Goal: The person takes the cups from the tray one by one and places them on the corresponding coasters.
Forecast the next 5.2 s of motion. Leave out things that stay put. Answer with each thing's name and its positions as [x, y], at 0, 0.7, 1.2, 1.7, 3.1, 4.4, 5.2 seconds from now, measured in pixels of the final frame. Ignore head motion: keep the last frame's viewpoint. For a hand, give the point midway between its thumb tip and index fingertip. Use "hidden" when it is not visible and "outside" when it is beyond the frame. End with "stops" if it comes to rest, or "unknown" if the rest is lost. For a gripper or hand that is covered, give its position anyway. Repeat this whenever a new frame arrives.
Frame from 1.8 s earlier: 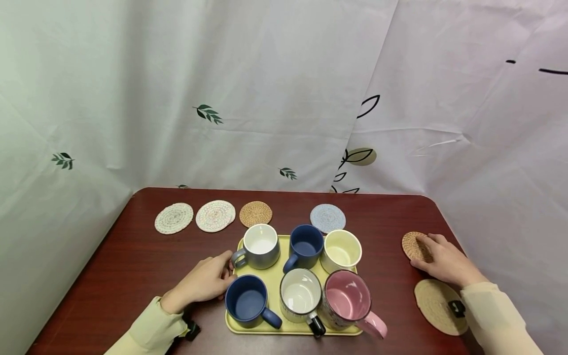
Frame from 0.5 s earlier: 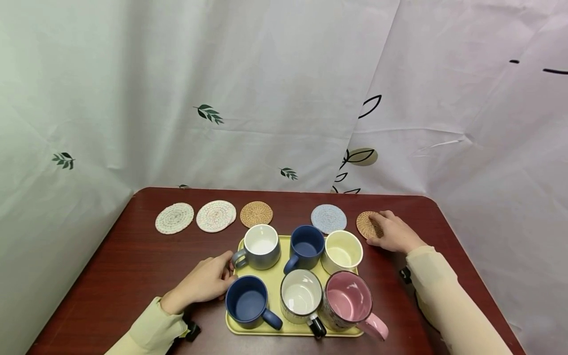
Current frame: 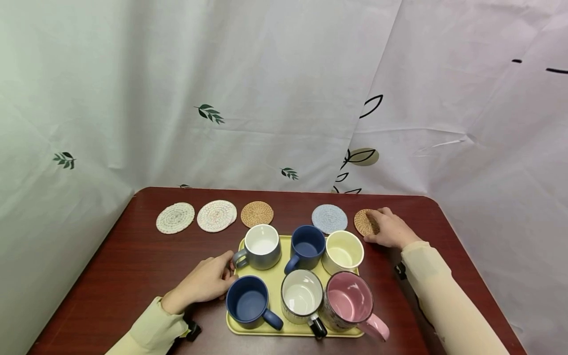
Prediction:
tan rope coaster: [444, 308] [444, 308] [444, 308] [444, 308] [444, 308] [421, 255] [414, 233]
right hand: [364, 226] [364, 226] [372, 230] [392, 245] [432, 312] [413, 258] [406, 236]

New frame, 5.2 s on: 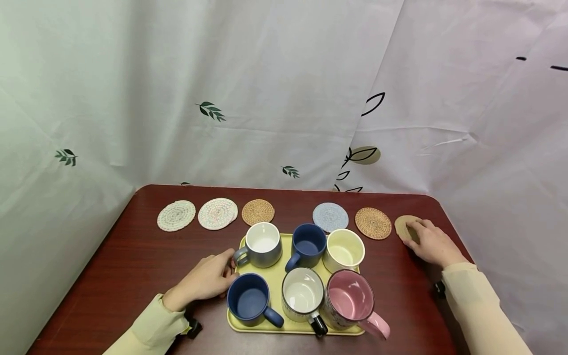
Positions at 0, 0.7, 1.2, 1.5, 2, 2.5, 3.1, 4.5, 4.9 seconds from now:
right hand: [407, 235] [407, 232] [407, 230] [407, 230] [414, 234] [397, 262] [382, 316] [380, 341] [383, 342]

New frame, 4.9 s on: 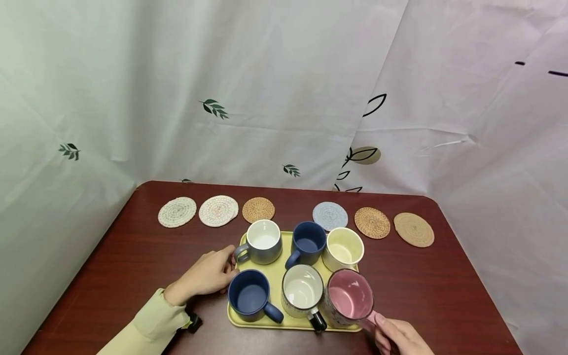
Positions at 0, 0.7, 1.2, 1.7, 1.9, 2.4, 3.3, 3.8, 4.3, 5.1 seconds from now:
pink patterned mug: [349, 297] [353, 303] [370, 309] [394, 306] [408, 296] [423, 257] [424, 220] [427, 217] stops
right hand: [381, 338] [395, 341] [417, 343] [444, 340] [460, 332] [469, 289] [456, 242] [455, 236] stops

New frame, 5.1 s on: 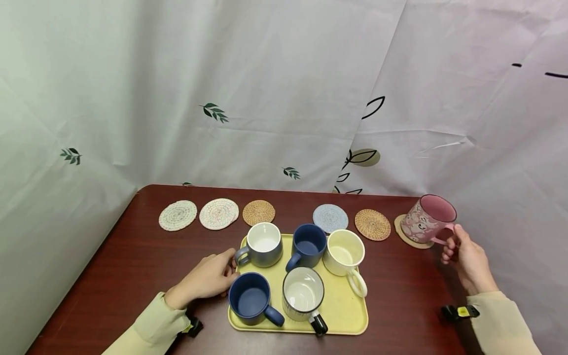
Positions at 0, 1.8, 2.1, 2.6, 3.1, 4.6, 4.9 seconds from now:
cream mug with loop handle: [343, 252] [343, 252] [343, 252] [343, 252] [344, 252] [356, 245] [368, 232]
right hand: [455, 239] [385, 278] [367, 286] [356, 291] [354, 294] [370, 283] [380, 268]

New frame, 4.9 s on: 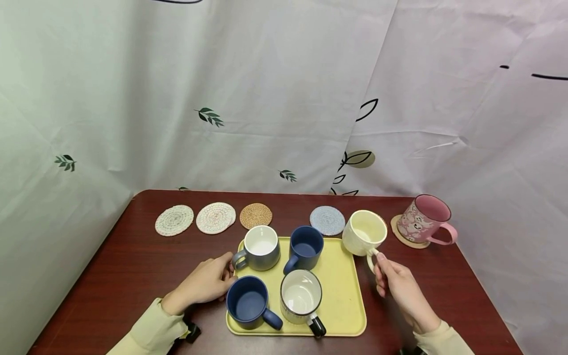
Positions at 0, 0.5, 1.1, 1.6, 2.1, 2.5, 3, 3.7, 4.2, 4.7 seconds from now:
cream mug with loop handle: [364, 233] [371, 219] [376, 216] stops
right hand: [377, 268] [383, 252] [386, 244] [388, 243] [388, 243] [387, 243] [387, 244] [380, 272] [345, 311] [318, 336]

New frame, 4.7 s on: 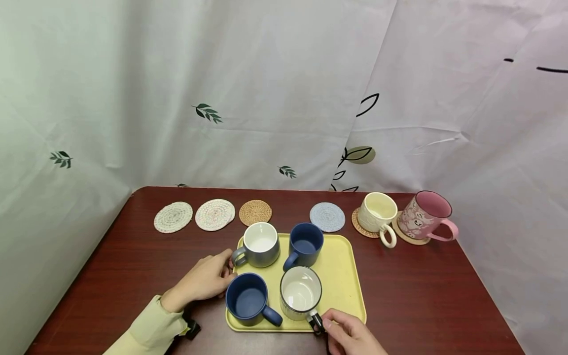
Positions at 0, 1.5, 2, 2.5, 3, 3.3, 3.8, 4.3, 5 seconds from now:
white mug with black handle: [300, 292] [301, 299] [316, 302] [340, 284] [351, 256] [349, 242] [341, 223] [335, 211] [332, 206]
right hand: [317, 333] [322, 342] [341, 342] [368, 324] [375, 290] [369, 271] [358, 247] [349, 231] [344, 223]

